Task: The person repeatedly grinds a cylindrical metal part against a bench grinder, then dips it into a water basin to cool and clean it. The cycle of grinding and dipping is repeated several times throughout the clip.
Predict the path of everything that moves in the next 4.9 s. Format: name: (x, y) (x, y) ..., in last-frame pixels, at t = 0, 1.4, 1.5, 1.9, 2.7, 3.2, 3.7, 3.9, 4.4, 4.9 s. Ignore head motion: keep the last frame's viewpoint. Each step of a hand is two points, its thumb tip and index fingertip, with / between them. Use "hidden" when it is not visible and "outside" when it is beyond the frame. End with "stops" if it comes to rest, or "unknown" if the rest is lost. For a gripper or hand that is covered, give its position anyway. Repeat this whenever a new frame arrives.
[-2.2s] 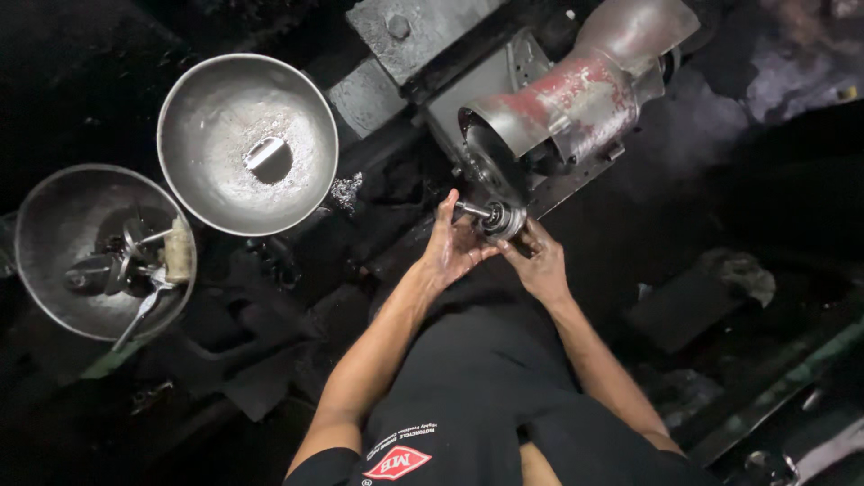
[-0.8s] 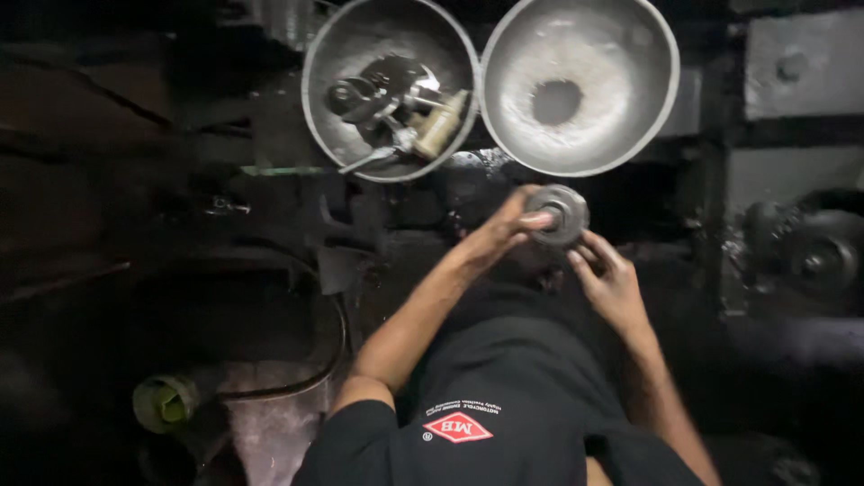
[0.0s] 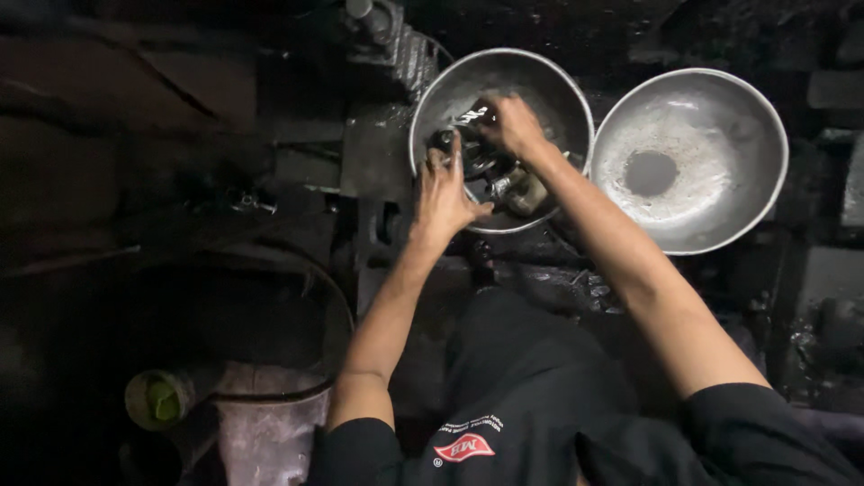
large round metal gear with shaft: (467, 154) (489, 192) stops
small cylindrical metal gear: hidden (621, 235) (634, 271) (677, 367) (734, 453) (749, 438) (743, 418) stops
left hand: (492, 211)/(451, 128) (614, 243)/(630, 223) (637, 287)/(643, 256) (672, 380)/(672, 355) (727, 452)/(726, 441) (738, 434)/(739, 429) (732, 412)/(734, 410) (736, 410)/(739, 410) (735, 409)/(736, 408) (728, 415)/(731, 407)
right hand: (481, 126)/(480, 105) (656, 286)/(650, 266) (659, 308)/(653, 290) (687, 387)/(687, 371) (744, 463)/(749, 449) (753, 454)/(751, 441) (757, 430)/(751, 420) (757, 425)/(754, 416) (770, 432)/(768, 424) (764, 439)/(762, 428)

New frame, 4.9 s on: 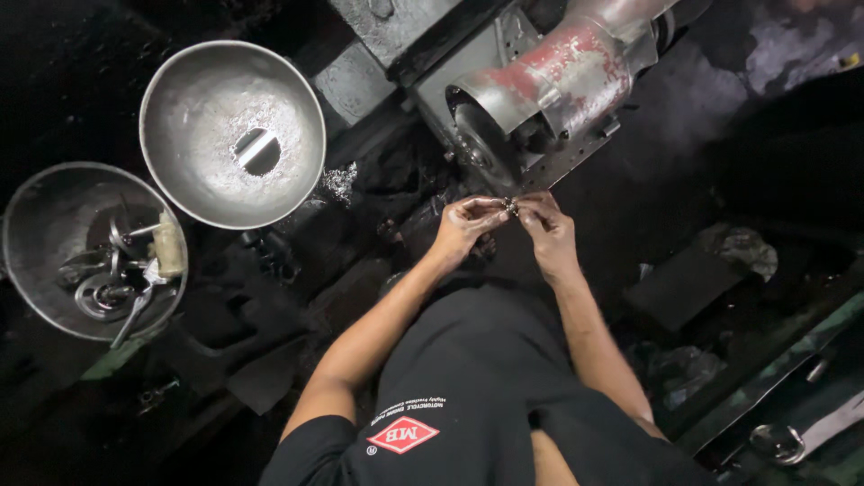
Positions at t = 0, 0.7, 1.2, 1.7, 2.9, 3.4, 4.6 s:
small cylindrical metal gear: (512, 205) (522, 193) (512, 202) (516, 197) (518, 200) (519, 194) (527, 196)
left hand: (502, 215)/(503, 203) (509, 198)/(510, 192) (501, 208)/(504, 199) (499, 204)/(502, 191) (506, 204)/(510, 195) (505, 198)/(511, 190) (512, 199)/(515, 192)
right hand: (523, 215)/(515, 207) (526, 194)/(524, 188) (521, 208)/(514, 199) (523, 206)/(519, 196) (533, 208)/(525, 201) (525, 196)/(523, 188) (534, 199)/(530, 192)

